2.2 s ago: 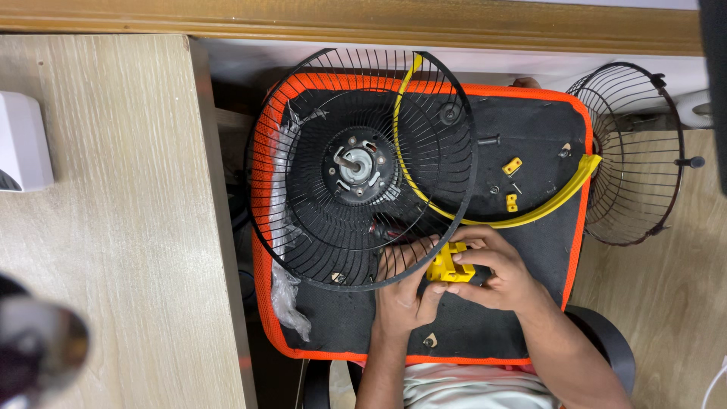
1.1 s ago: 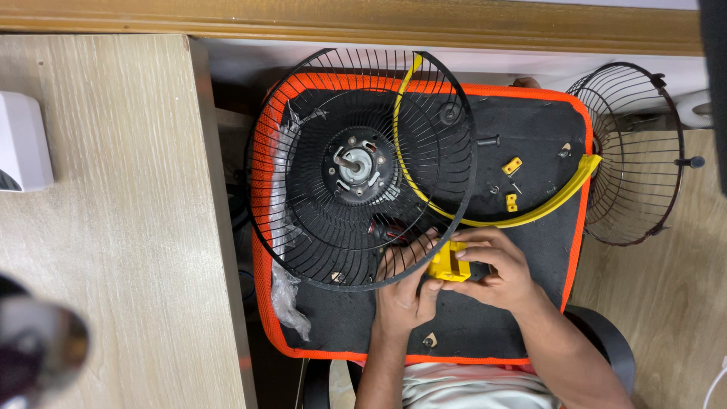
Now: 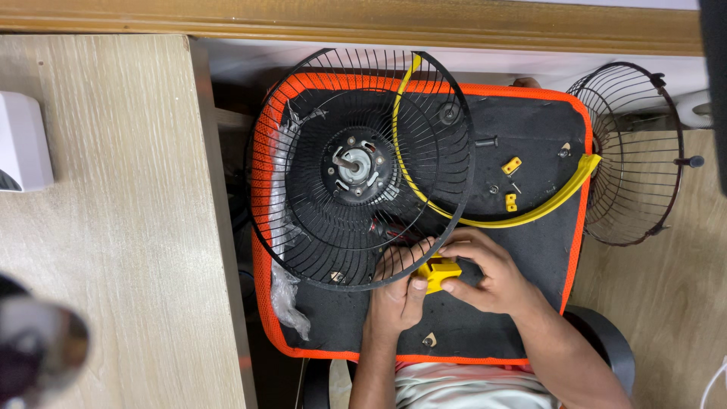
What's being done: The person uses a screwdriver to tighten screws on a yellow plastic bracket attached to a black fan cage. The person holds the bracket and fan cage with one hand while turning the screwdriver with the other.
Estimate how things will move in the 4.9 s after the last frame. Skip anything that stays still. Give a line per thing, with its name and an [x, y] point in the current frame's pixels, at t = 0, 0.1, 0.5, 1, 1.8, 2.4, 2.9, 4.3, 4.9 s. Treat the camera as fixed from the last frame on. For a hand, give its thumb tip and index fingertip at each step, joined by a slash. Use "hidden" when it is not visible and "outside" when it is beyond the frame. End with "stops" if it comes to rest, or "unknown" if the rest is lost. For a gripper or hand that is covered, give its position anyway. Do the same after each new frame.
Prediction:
yellow plastic bracket: [438, 273] [438, 273] [436, 273] [436, 265] [437, 265] [440, 262] [438, 259] [435, 272] [425, 261]
red and black screwdriver: [392, 231] [392, 231] [392, 231] [392, 231] [392, 231] [392, 231] [392, 231] [451, 233] [525, 240]
left hand: [424, 276]/[427, 242] [422, 278]/[426, 243] [417, 279]/[420, 244] [419, 275]/[416, 243] [420, 272]/[418, 252] [428, 275]/[419, 248] [438, 275]/[420, 245] [433, 275]/[428, 250] [435, 278]/[408, 244]
right hand: [446, 284]/[446, 253] [447, 284]/[444, 252] [457, 280]/[446, 252] [456, 279]/[453, 253] [457, 278]/[460, 249] [460, 273]/[461, 245] [461, 268]/[461, 239] [471, 254]/[470, 234] [494, 272]/[490, 241]

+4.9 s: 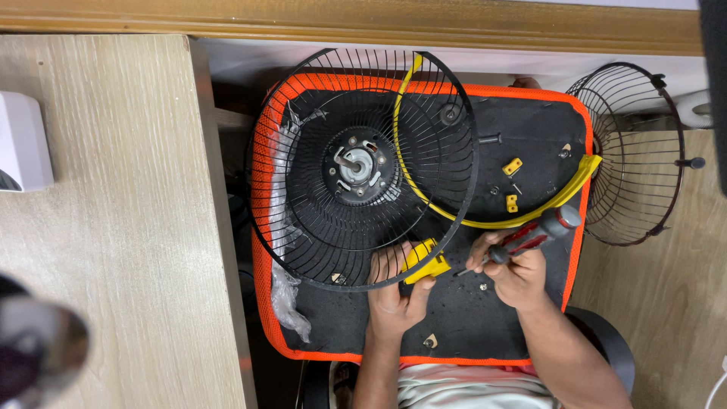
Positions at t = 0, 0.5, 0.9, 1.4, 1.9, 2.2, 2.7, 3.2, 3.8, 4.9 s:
yellow plastic bracket: [425, 261] [428, 255] [435, 263] [451, 257] [454, 261] [447, 255] [447, 252] [444, 252] [446, 251] [449, 258]
red and black screwdriver: [525, 240] [527, 232] [529, 231] [552, 233] [555, 247] [566, 268] [539, 299] [519, 296] [515, 314] [527, 322]
left hand: [434, 278]/[407, 244] [430, 271]/[413, 245] [437, 277]/[425, 253] [445, 270]/[441, 240] [460, 279]/[449, 256] [453, 272]/[454, 259] [456, 268]/[445, 246] [454, 269]/[451, 256] [459, 264]/[454, 256] [454, 264]/[441, 233]
right hand: [493, 272]/[489, 241] [497, 259]/[494, 230] [499, 260]/[498, 230] [509, 252]/[513, 220] [509, 262]/[519, 231] [518, 281]/[529, 246] [489, 296]/[502, 269] [466, 284]/[485, 259] [461, 289]/[472, 272] [460, 296]/[478, 281]

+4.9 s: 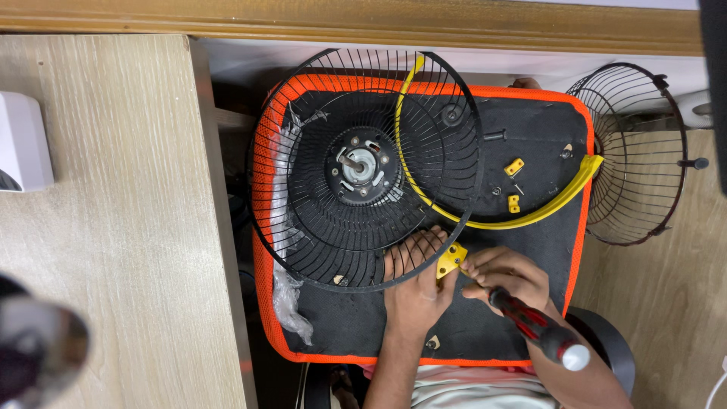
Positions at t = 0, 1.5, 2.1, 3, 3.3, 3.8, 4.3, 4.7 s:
red and black screwdriver: [528, 322] [509, 285] [507, 292] [501, 288] [508, 291] [515, 290] [521, 292] [514, 288]
right hand: [461, 296]/[479, 281] [464, 271]/[460, 259] [460, 276]/[469, 258] [465, 283]/[457, 262] [464, 276]/[471, 259] [463, 273]/[459, 263] [456, 277]/[470, 261] [477, 284]/[469, 266]

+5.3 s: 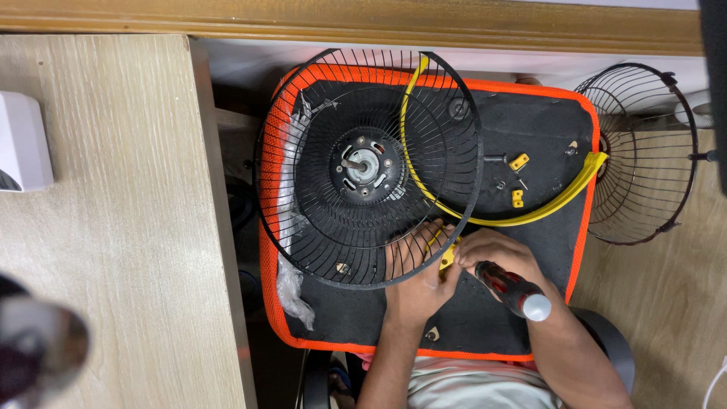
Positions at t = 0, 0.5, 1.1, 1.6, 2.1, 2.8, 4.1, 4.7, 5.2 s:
red and black screwdriver: [504, 285] [524, 293] [517, 295] [504, 289] [507, 284] [515, 282] [544, 260] [557, 217] [484, 189]
left hand: [460, 254]/[447, 226] [457, 251]/[447, 225] [459, 253]/[446, 225] [461, 253]/[447, 225] [459, 254]/[447, 225] [459, 252]/[446, 226] [461, 252]/[447, 223] [459, 253]/[449, 232] [462, 261]/[462, 252]
right hand: [464, 275]/[466, 263] [462, 279]/[467, 266] [464, 279]/[469, 261] [466, 276]/[468, 259] [468, 274]/[466, 261] [469, 270]/[467, 262] [477, 263]/[467, 249] [498, 249]/[493, 234] [493, 237]/[480, 227]

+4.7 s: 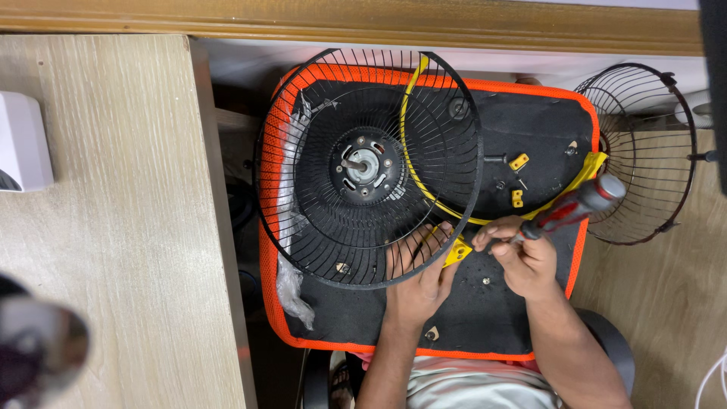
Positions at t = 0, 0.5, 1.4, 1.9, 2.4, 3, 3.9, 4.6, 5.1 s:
yellow plastic bracket: [454, 250] [457, 252] [450, 263] [445, 266] [457, 257] [463, 241] [462, 241] [464, 233] [472, 231]
red and black screwdriver: [557, 217] [484, 189] [448, 206] [437, 215] [400, 240] [400, 240] [407, 238] [398, 246] [399, 246]
left hand: [459, 253]/[449, 232] [462, 261]/[461, 252] [470, 277]/[441, 242] [466, 275]/[435, 245] [461, 264]/[448, 246] [385, 235]/[357, 219] [393, 215]/[384, 212] [424, 242]/[422, 232] [425, 249]/[420, 244]
right hand: [498, 249]/[493, 234] [493, 237]/[480, 227] [480, 239]/[479, 247] [472, 255]/[473, 256] [461, 267]/[456, 232] [469, 252]/[473, 220] [468, 253]/[471, 221] [468, 249]/[475, 217] [475, 246]/[481, 214]

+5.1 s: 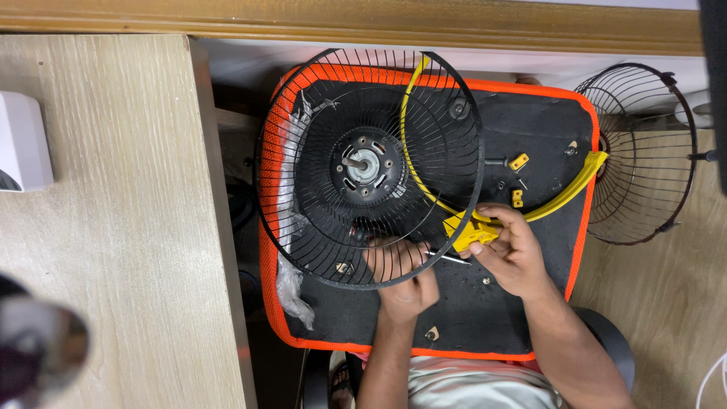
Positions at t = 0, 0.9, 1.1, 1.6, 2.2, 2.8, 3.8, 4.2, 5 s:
yellow plastic bracket: [470, 231] [479, 228] [476, 229] [474, 231] [471, 232] [466, 243] [466, 256] [456, 232] [446, 227]
red and black screwdriver: [398, 245] [435, 227] [435, 227] [435, 227] [435, 227] [435, 227] [444, 220] [540, 207] [556, 247]
small yellow plastic clamp piece: [407, 261] [407, 261] [408, 264] [405, 276] [443, 265] [440, 266] [440, 266] [440, 266] hidden
left hand: [423, 249]/[419, 244] [397, 245]/[404, 242] [392, 250]/[390, 232] [394, 256]/[385, 233] [429, 249]/[420, 233] [459, 276]/[428, 239] [480, 275]/[448, 244] [461, 247]/[434, 225] [453, 241]/[434, 219]
right hand: [474, 245]/[479, 213] [484, 242]/[490, 212] [480, 241]/[489, 210] [478, 243]/[484, 212] [476, 246]/[483, 214] [477, 249]/[477, 219] [479, 256]/[476, 226] [528, 236]/[517, 207] [525, 270]/[539, 223]

